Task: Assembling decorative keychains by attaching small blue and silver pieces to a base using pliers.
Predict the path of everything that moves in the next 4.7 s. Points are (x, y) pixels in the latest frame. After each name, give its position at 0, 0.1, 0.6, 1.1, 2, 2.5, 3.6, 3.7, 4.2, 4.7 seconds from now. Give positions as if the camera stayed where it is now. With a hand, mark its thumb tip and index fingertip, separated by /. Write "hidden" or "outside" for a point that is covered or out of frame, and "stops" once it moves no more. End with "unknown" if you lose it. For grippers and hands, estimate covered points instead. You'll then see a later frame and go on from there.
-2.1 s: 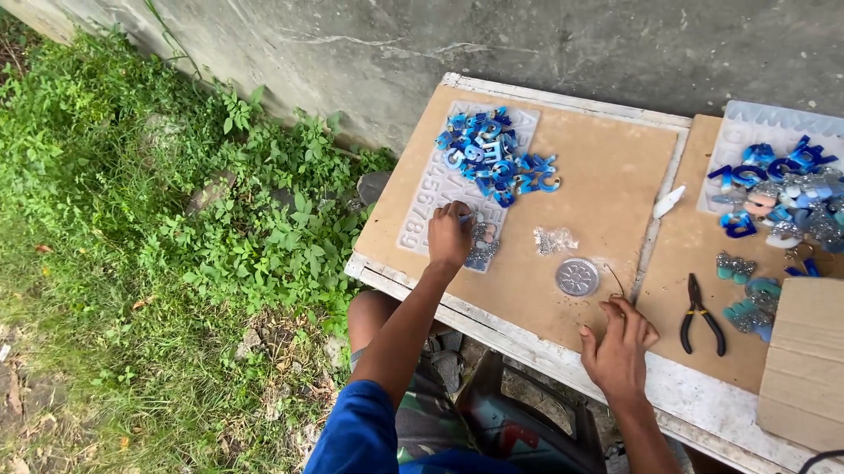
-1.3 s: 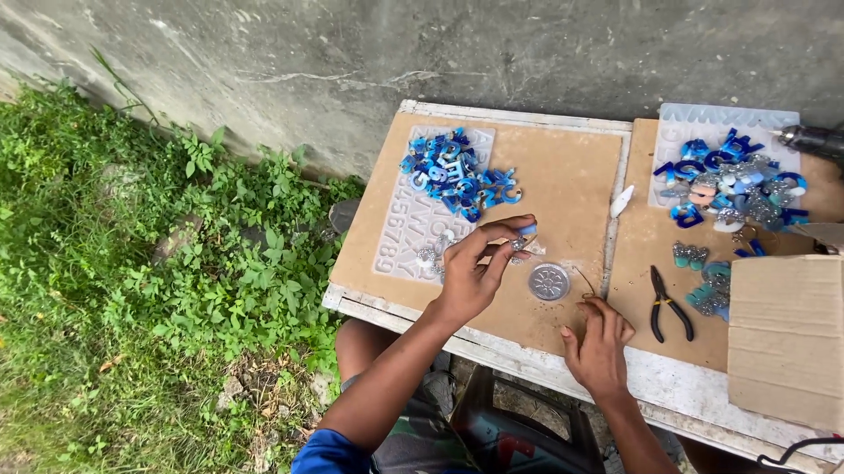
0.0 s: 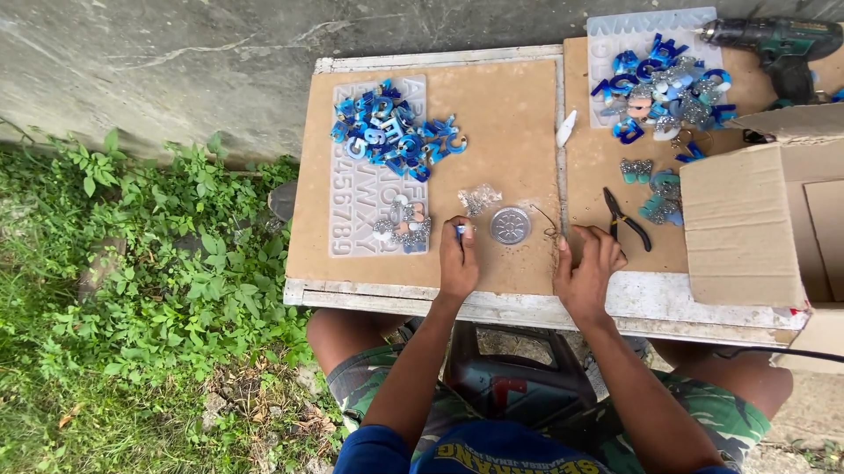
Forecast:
blue and silver glitter resin letter: (462, 230) (467, 230) (479, 235) stops
left hand: (464, 227)/(468, 219) (460, 226)/(468, 219) (501, 233)/(464, 204) (503, 232)/(470, 214) (506, 232)/(468, 209) (516, 244)/(475, 209) (521, 247)/(492, 223) (522, 246)/(491, 228) (517, 249)/(491, 218) (516, 250)/(493, 218)
right hand: (563, 242)/(574, 229) (561, 240)/(572, 227) (496, 201)/(490, 203) (483, 208)/(483, 209) (496, 178)/(494, 175) (531, 203)/(530, 197) (523, 232)/(524, 231) stops

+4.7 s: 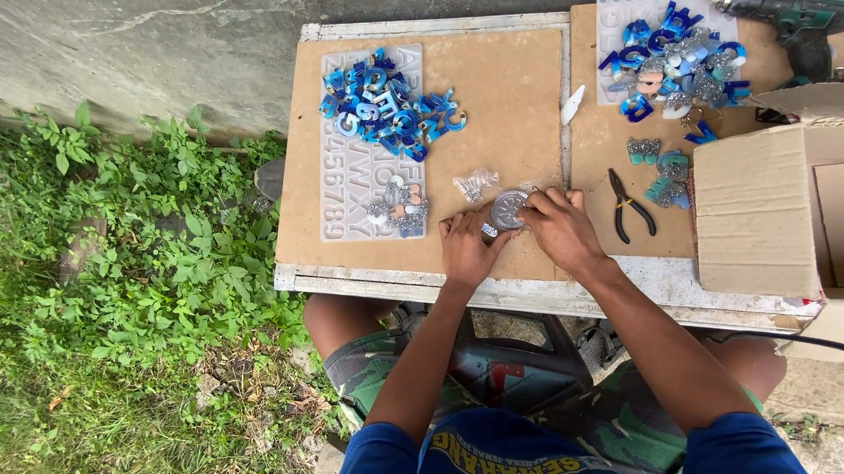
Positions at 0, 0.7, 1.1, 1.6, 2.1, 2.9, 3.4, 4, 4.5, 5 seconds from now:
blue and silver glitter resin letter: (489, 230) (489, 230) (474, 220) (517, 218) (532, 223) (528, 222) (541, 226) (537, 223) (537, 213) (529, 207)
left hand: (517, 236)/(493, 202) (525, 237)/(483, 196) (459, 204)/(471, 212) (487, 189)/(513, 204) (496, 194)/(519, 211) (496, 197)/(519, 211) (511, 211)/(519, 220) (515, 226)/(518, 225) (500, 209)/(510, 211) (491, 193)/(507, 196)
right hand: (524, 219)/(526, 217) (522, 220)/(524, 215) (520, 213)/(523, 213) (538, 213)/(531, 218) (535, 218)/(532, 231) (536, 218)/(534, 226) (539, 219)/(536, 228) (530, 220)/(527, 227) (537, 203)/(523, 210) (538, 210)/(535, 199)

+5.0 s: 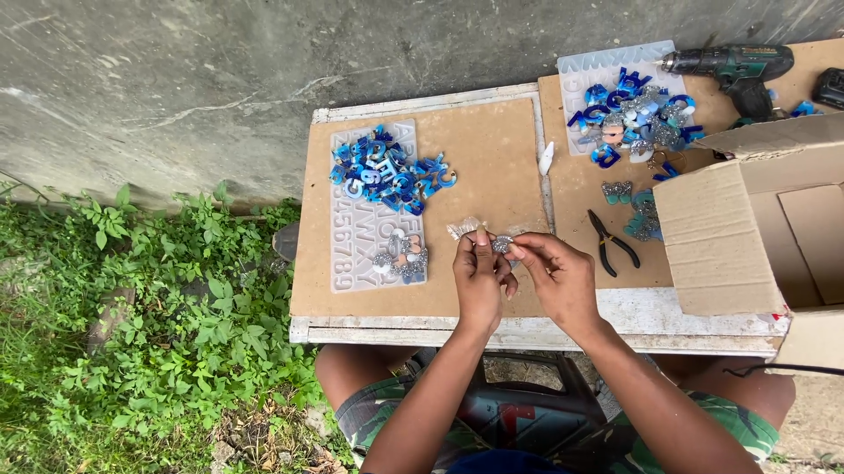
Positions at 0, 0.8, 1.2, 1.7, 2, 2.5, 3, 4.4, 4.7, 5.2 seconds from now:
black and yellow needle-nose pliers: (605, 237) (606, 238) (610, 242) (562, 249) (547, 267) stops
left hand: (479, 237)/(493, 240) (500, 245)/(507, 233) (496, 234)/(513, 234) (492, 228)/(511, 239) (492, 228)/(513, 243) (496, 232)/(518, 248) (505, 237)/(518, 254) (490, 226)/(509, 236) (511, 238)/(505, 219) (484, 224)/(510, 244)
right hand: (519, 249)/(515, 240) (589, 255)/(618, 251) (604, 243)/(613, 258) (573, 252)/(544, 257) (544, 274)/(535, 283) (543, 275)/(537, 285) (541, 277)/(542, 291) (536, 269)/(535, 283) stops

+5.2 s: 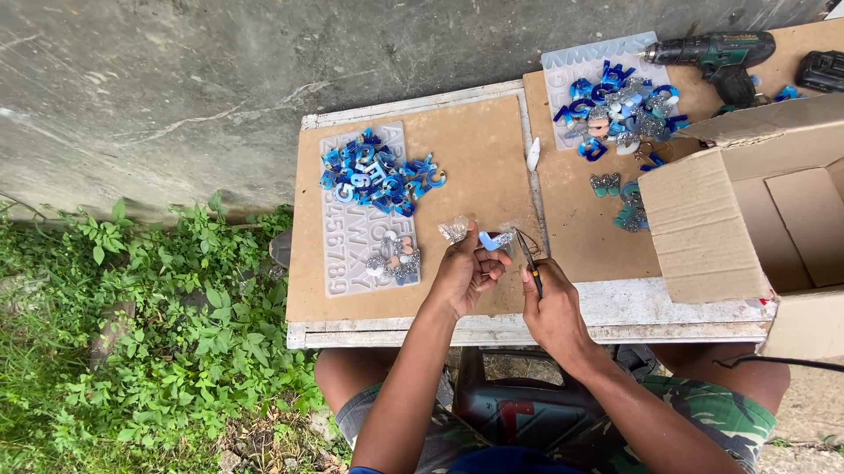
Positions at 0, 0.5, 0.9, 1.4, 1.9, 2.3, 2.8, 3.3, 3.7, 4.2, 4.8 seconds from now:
left hand: (472, 224)/(499, 242) (502, 246)/(498, 224) (483, 223)/(499, 235) (502, 237)/(487, 209) (483, 225)/(492, 227) (498, 243)/(510, 231) (495, 233)/(490, 220) (479, 218)/(496, 230) (506, 247)/(502, 230) (476, 215)/(492, 230) (501, 234)/(492, 211)

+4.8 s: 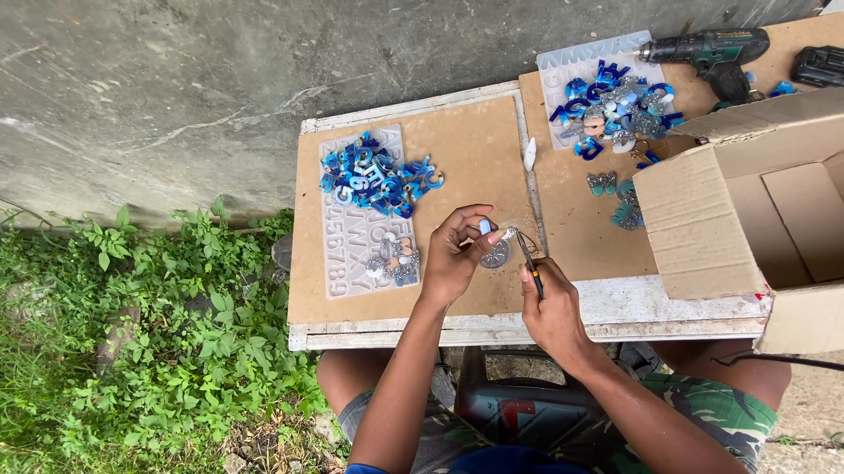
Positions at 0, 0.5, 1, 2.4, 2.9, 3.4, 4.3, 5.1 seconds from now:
left hand: (499, 233)/(489, 211) (475, 210)/(497, 232) (489, 217)/(485, 223) (495, 232)/(491, 231) (485, 221)/(478, 200) (487, 213)/(492, 220) (488, 218)/(497, 223) (504, 228)/(488, 207)

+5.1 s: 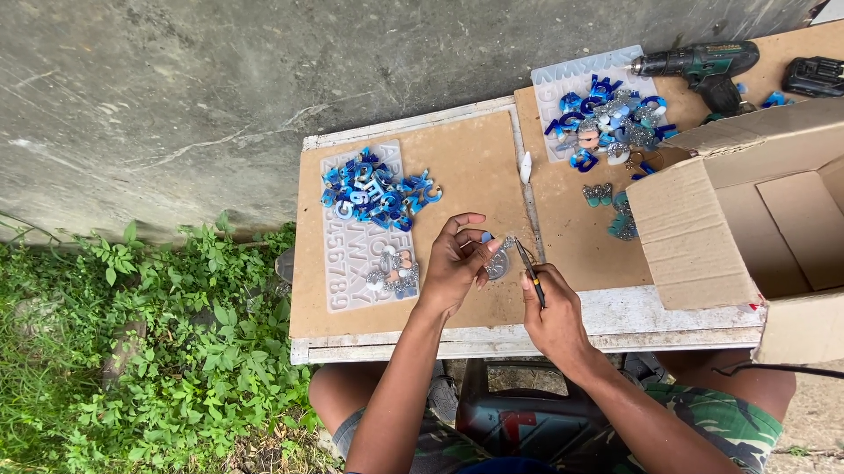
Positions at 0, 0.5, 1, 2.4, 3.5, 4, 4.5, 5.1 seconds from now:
black and yellow needle-nose pliers: (531, 273) (531, 273) (561, 255) (543, 264) (541, 269) (545, 263) stops
left hand: (497, 240)/(482, 220) (494, 241)/(492, 231) (515, 256)/(494, 256) (505, 261)/(498, 239) (500, 251)/(503, 266) (495, 243)/(503, 238) (495, 235)/(506, 250) (513, 251)/(514, 247)
right hand: (527, 277)/(526, 291) (526, 279)/(525, 294) (556, 264)/(545, 267) (547, 269)/(537, 285) (540, 276)/(534, 287) (546, 268)/(544, 290) stops

